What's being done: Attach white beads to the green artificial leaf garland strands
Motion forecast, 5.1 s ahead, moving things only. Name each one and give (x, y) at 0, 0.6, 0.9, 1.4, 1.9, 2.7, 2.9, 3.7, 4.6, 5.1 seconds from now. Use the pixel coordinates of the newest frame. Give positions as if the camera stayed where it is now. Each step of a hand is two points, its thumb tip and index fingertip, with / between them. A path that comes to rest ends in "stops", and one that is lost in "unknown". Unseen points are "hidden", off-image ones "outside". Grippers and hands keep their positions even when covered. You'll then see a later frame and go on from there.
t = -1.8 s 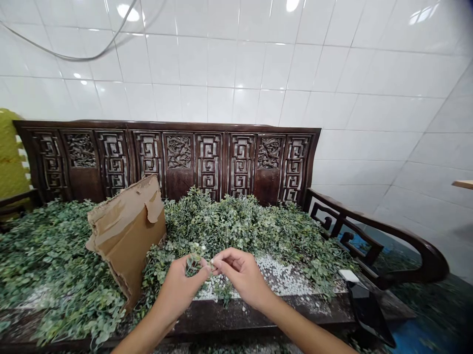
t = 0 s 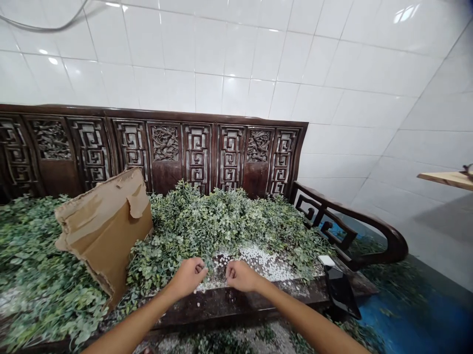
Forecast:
green artificial leaf sprig: (205, 267) (206, 263) (200, 266) (195, 262) (196, 265) (194, 276) (193, 276) (193, 277) (189, 281) (195, 284)
left hand: (208, 270)/(205, 277) (217, 274)/(206, 272) (211, 272)/(209, 258) (201, 251)/(200, 245) (199, 253)/(204, 255) (200, 256)/(200, 271) (200, 257)/(200, 271) (201, 257)/(201, 271) (200, 257)/(200, 274) (203, 264)/(208, 264)
right hand: (230, 284)/(226, 283) (212, 254)/(212, 254) (206, 262)/(206, 261) (208, 254)/(200, 251) (207, 253)/(202, 252) (203, 255)/(200, 255) (204, 255)/(201, 256) (204, 256)/(199, 259) (202, 261)/(191, 262) (203, 264)/(194, 258)

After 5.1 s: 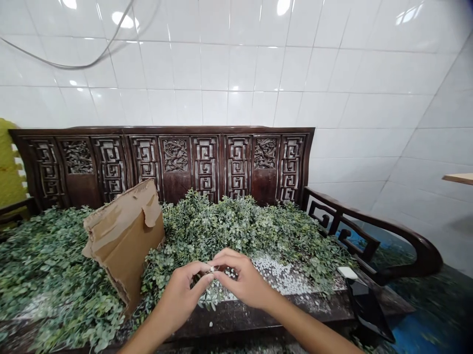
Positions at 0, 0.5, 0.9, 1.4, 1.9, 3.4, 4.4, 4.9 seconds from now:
green artificial leaf sprig: (211, 287) (213, 291) (211, 294) (194, 270) (191, 264) (201, 269) stops
left hand: (215, 272)/(220, 273) (217, 280)/(217, 284) (216, 282)/(218, 281) (204, 265)/(201, 261) (200, 266)/(197, 258) (207, 266)/(203, 283) stops
right hand: (215, 273)/(206, 266) (218, 283)/(211, 280) (220, 281)/(214, 278) (213, 325)/(211, 306) (214, 329)/(209, 331) (210, 260)/(207, 265) (211, 263)/(205, 268) (211, 266)/(203, 268)

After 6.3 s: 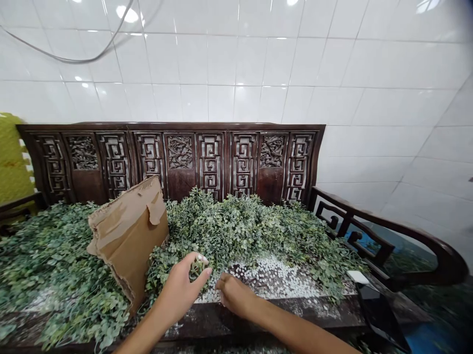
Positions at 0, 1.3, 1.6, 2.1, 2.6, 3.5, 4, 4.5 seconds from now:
small white bead: hidden (222, 259) (221, 262) (221, 272) (221, 272) (219, 271) stops
left hand: (209, 266)/(207, 265) (213, 265)/(211, 284) (213, 267)/(212, 283) (219, 269)/(220, 288) (220, 271)/(216, 287) (215, 270)/(212, 285) (214, 272)/(209, 285) (213, 274)/(209, 283)
right hand: (223, 292)/(217, 292) (220, 260)/(217, 268) (220, 264)/(215, 271) (223, 270)/(219, 274) (223, 269)/(221, 277) (220, 268)/(219, 276) stops

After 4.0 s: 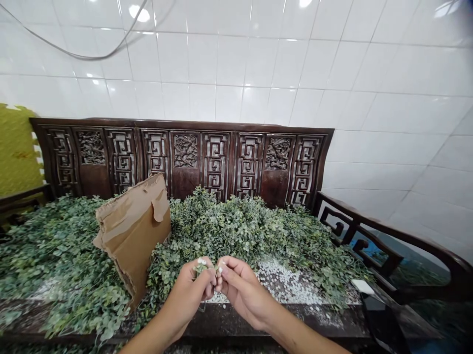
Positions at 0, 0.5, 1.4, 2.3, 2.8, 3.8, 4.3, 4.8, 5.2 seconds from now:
left hand: (217, 272)/(212, 284) (216, 274)/(211, 283) (216, 265)/(209, 276) (216, 265)/(210, 277) (216, 261)/(211, 277) (216, 265)/(216, 285) (217, 267)/(216, 286) (219, 265)/(218, 286) (217, 263)/(218, 284)
right hand: (221, 267)/(219, 275) (223, 266)/(220, 275) (219, 261)/(216, 271) (217, 264)/(216, 271) (217, 269)/(213, 268) (219, 267)/(216, 273) (217, 268)/(214, 275) (220, 269)/(216, 278) (225, 267)/(220, 269)

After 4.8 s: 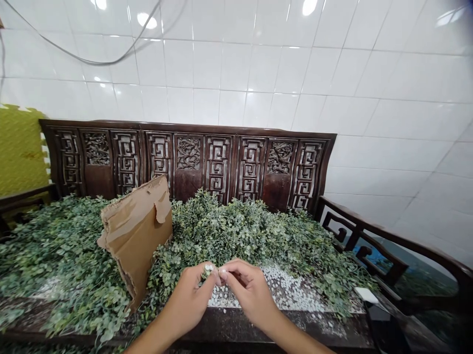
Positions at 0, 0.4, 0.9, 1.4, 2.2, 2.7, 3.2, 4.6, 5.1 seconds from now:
green artificial leaf sprig: (208, 272) (208, 271) (214, 278) (211, 320) hidden hidden hidden hidden hidden
green artificial leaf sprig: hidden hidden hidden hidden hidden hidden (201, 257) (217, 296) (210, 293)
left hand: (220, 268)/(219, 289) (218, 266)/(218, 287) (222, 272)/(220, 301) (206, 338)/(201, 332) (192, 328)/(187, 326) (199, 255)/(208, 257) (200, 254)/(201, 257) (221, 284)/(221, 282) (219, 283)/(219, 283)
right hand: (221, 272)/(217, 281) (226, 270)/(221, 272) (222, 282)/(220, 284) (231, 321)/(226, 321) (228, 308)/(224, 311) (230, 320)/(226, 320) (238, 287)/(233, 287) (225, 269)/(223, 274) (228, 264)/(227, 276)

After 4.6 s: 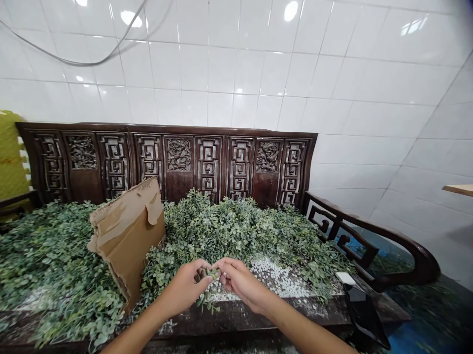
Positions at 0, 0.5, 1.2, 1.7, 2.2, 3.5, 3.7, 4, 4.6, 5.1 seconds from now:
green artificial leaf sprig: (209, 289) (203, 287) (203, 285) (202, 282) (198, 284) (201, 286) (201, 286) (200, 285) (201, 283) (205, 274)
left hand: (213, 277)/(213, 276) (211, 277)/(211, 277) (211, 263)/(210, 277) (208, 261)/(203, 275) (209, 262)/(207, 274) stops
right hand: (216, 263)/(215, 268) (219, 258)/(219, 270) (215, 263)/(215, 271) (213, 266)/(213, 267) (212, 264)/(213, 264) (213, 262)/(211, 267) (214, 261)/(213, 265) (212, 262)/(212, 266) (212, 262)/(210, 268) (214, 256)/(216, 254)

